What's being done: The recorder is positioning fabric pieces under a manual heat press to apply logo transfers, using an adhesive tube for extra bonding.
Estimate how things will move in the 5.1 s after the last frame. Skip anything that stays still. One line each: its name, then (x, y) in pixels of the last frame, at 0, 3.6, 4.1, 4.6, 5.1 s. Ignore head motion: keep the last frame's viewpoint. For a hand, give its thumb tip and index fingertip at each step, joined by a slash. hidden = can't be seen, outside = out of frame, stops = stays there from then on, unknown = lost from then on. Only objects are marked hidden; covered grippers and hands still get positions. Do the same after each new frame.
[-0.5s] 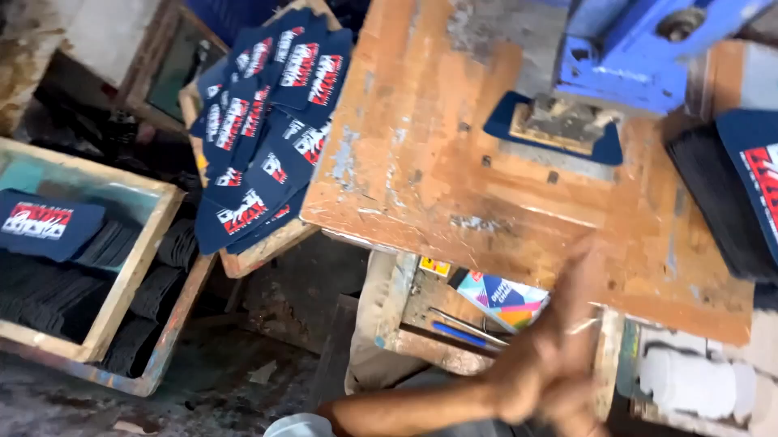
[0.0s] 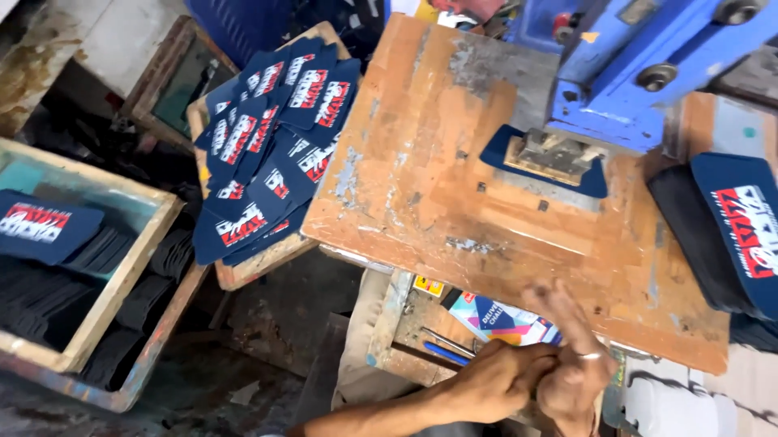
small gray guide block: (461, 155) hidden hidden hidden (488, 236)
right hand: (587, 376)/(580, 296) (603, 321)/(610, 308) (543, 221)/(554, 223) (537, 206)/(547, 209) (587, 219)/(585, 217)

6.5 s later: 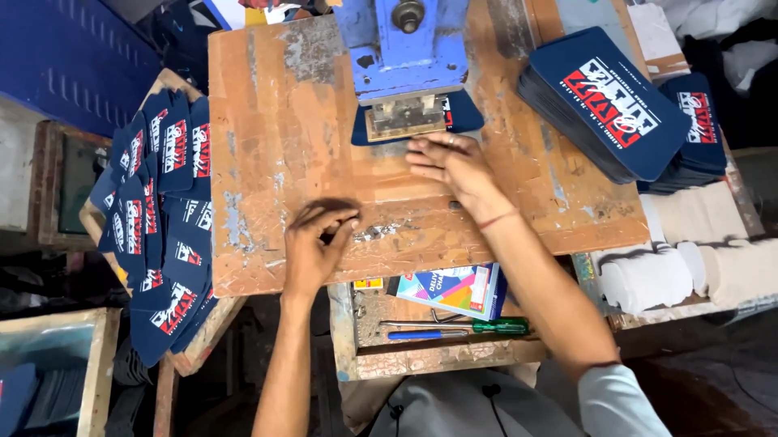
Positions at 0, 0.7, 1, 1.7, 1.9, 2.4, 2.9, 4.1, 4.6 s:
navy fabric piece with red and white logo: (417, 119) (411, 113) (405, 133) (412, 137) (422, 124) (421, 127) (418, 131) stops
left hand: (356, 224)/(354, 210) (346, 221)/(341, 199) (351, 179)/(333, 113) (354, 174)/(344, 117) (345, 172)/(332, 111) (293, 87)/(297, 83) (353, 174)/(350, 107) (353, 174)/(357, 136) (356, 171)/(360, 135)
right hand: (425, 144)/(418, 137) (464, 138)/(461, 123) (457, 147)/(454, 135) (461, 148)/(460, 130) (457, 148)/(472, 134) (459, 147)/(468, 130) (457, 149)/(466, 125) stops

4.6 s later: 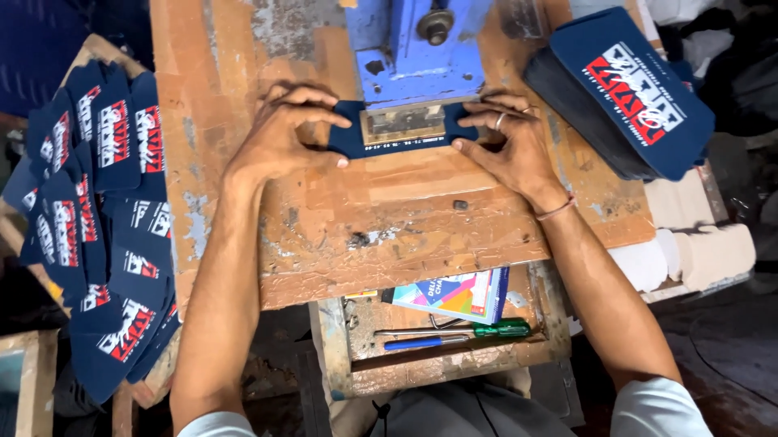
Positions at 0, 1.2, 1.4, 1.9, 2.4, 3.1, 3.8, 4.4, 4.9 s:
navy fabric piece with red and white logo: (402, 129) (400, 128) (395, 128) (394, 129) (402, 129) (391, 131) (387, 138) stops
small gray guide block: (461, 204) (461, 204) (461, 204) (461, 204) (461, 204) (461, 204) (461, 204) (452, 202) (444, 199)
small gray guide block: (359, 239) (359, 239) (359, 239) (359, 239) (359, 239) (359, 239) (355, 237) (351, 235) (343, 221)
left hand: (339, 170)/(344, 129) (337, 171)/(340, 128) (337, 172)/(340, 130) (338, 173)/(341, 130) (338, 171)/(342, 130) (330, 165)/(327, 108) (349, 256)/(343, 231) (351, 243)/(338, 231) (338, 229)/(334, 221)
right hand: (457, 145)/(463, 121) (454, 145)/(460, 122) (455, 146)/(460, 124) (456, 146)/(461, 123) (458, 146)/(463, 122) (468, 135)/(470, 118) (475, 130)/(475, 126) (448, 227)/(441, 213) (462, 201)/(449, 187)

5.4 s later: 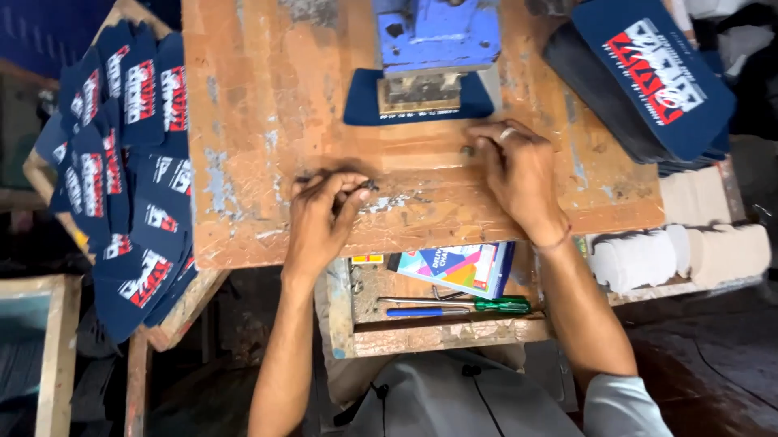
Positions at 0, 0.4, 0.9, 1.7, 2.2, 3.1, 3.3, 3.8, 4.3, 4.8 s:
yellow and red adhesive tube: hidden hidden hidden hidden hidden (470, 205) (508, 214) (493, 212) (490, 195) (486, 200)
small black tube cap: hidden hidden hidden hidden hidden (396, 220) (440, 224) (425, 231) (419, 217) (415, 217)
small gray guide block: (371, 186) (375, 187) (399, 174) (434, 155) stops
left hand: (368, 194)/(364, 185) (369, 192)/(365, 185) (407, 166)/(396, 166) (288, 32)/(268, 24) outside (394, 223)/(393, 215) (438, 233)/(434, 219) (426, 231)/(424, 242) (426, 225)/(418, 209) (409, 213)/(405, 220)
right hand: (474, 149)/(466, 137) (387, 196)/(382, 177) (447, 155)/(430, 137) (488, 155)/(483, 145) (487, 158)/(480, 149) (463, 243)/(454, 208) (504, 214)/(486, 200) (486, 223)/(481, 200) (487, 199)/(476, 182) (478, 205)/(470, 191)

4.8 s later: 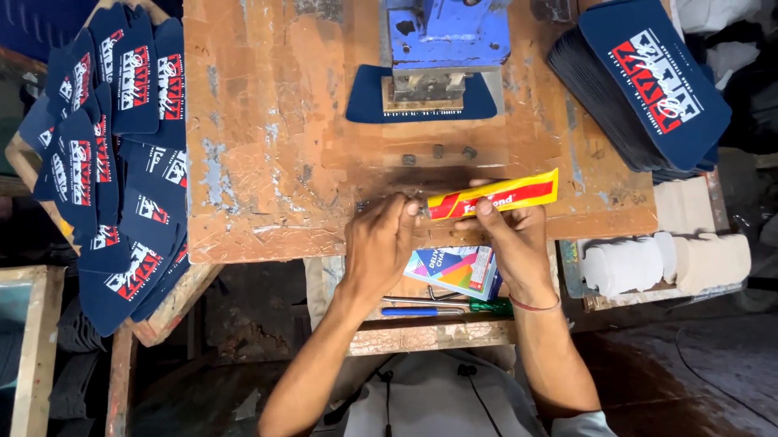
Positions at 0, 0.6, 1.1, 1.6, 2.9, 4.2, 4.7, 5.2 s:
yellow and red adhesive tube: (492, 197) (574, 150) (535, 113) (531, 111) (452, 106) (382, 76) (378, 66) (345, 72)
left hand: (414, 205)/(409, 211) (379, 191)/(373, 203) (395, 202)/(380, 206) (397, 203)/(383, 207) (395, 196)/(378, 206) (398, 196)/(379, 203) (397, 196)/(379, 200) (390, 194)/(380, 190)
right hand: (483, 201)/(476, 186) (589, 150)/(569, 144) (518, 114)/(518, 117) (511, 112)/(511, 115) (434, 110)/(437, 105) (358, 84)/(375, 79) (354, 75)/(374, 82) (330, 84)/(346, 80)

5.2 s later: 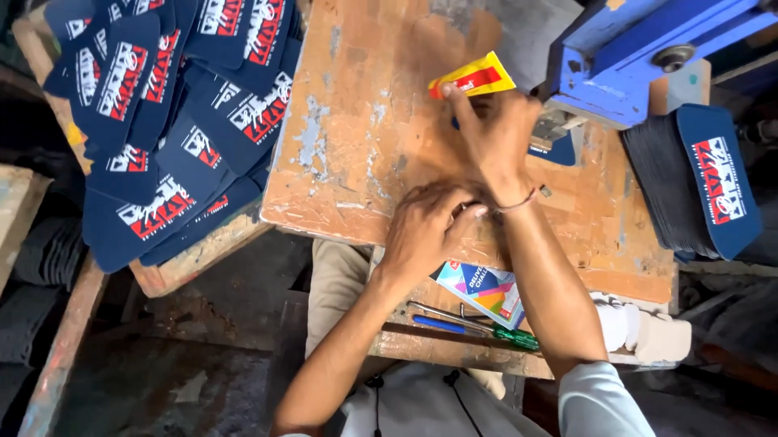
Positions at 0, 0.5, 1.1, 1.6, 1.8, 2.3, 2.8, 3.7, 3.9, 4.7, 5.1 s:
yellow and red adhesive tube: (472, 80) (587, 176) (560, 194) (560, 200) (600, 204) (589, 282) (658, 260) (618, 275) (625, 277) (525, 308) (463, 301)
small black tube cap: hidden (472, 186) (476, 192) (480, 188) (508, 178) hidden hidden (539, 243) (556, 250) hidden hidden
left hand: (482, 210)/(468, 203) (464, 194)/(467, 185) (465, 197)/(465, 186) (471, 208)/(462, 176) (443, 206)/(409, 152) (426, 200)/(412, 171) (424, 197)/(414, 172) (536, 244)/(534, 230) (554, 253)/(559, 212) (426, 194)/(419, 153) (379, 89)/(365, 45)
right hand: (454, 86)/(466, 88) (584, 172)/(570, 171) (540, 192)/(531, 187) (535, 196)/(526, 191) (572, 196)/(567, 190) (559, 257)/(568, 235) (607, 260)/(623, 241) (587, 266)/(575, 244) (585, 268)/(570, 244) (510, 312)/(498, 299) (562, 306)/(581, 280)

